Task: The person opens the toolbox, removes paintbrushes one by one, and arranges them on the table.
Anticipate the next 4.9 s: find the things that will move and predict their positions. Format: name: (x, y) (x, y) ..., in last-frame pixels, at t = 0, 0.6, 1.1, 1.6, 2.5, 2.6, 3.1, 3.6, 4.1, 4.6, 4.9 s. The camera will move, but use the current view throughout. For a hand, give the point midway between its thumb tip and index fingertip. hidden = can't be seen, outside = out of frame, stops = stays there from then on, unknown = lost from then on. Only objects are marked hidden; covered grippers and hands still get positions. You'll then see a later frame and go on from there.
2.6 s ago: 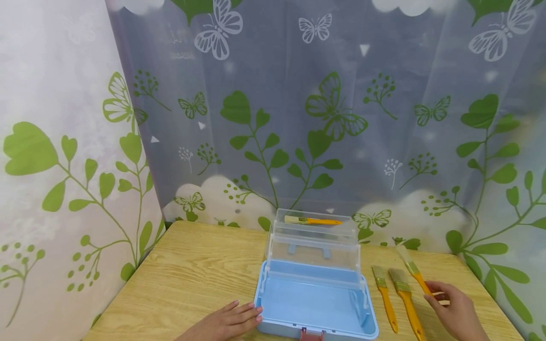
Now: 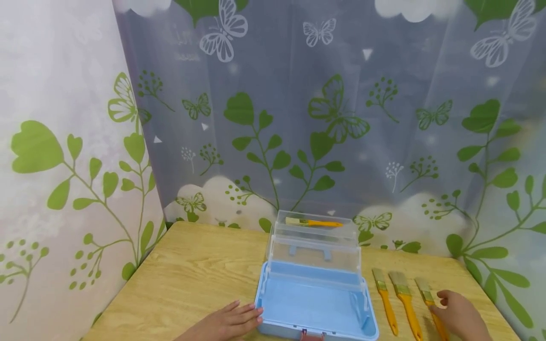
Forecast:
right hand: (425, 299) (374, 235) (347, 229) (334, 223) (323, 218) (322, 219) stops

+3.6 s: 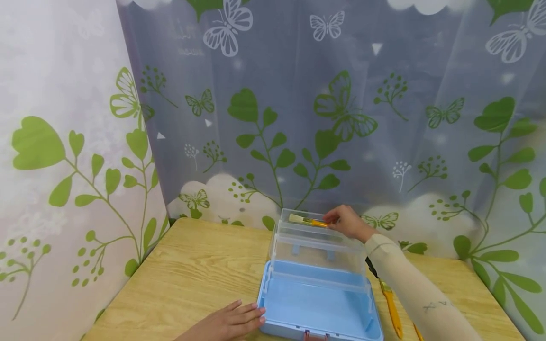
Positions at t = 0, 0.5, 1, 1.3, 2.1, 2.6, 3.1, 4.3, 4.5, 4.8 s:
small orange-handled paintbrush: (317, 223) (317, 222) (317, 221) (319, 220) (324, 216) (330, 215) (340, 218) (369, 233) (377, 236) (389, 242)
right hand: (323, 220) (322, 222) (323, 221) (323, 221) (329, 219) (336, 218) (346, 222) (373, 238) (380, 241) (392, 247)

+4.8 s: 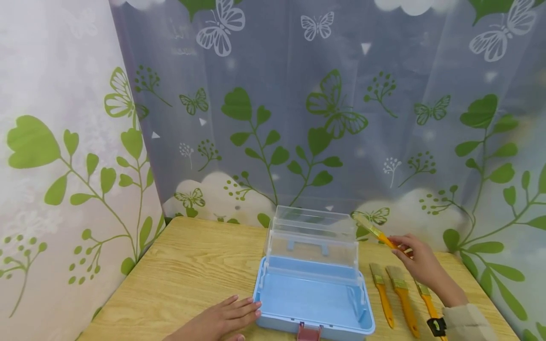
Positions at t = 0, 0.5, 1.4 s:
small orange-handled paintbrush: (381, 236) (403, 246) (422, 259)
right hand: (383, 241) (402, 251) (421, 264)

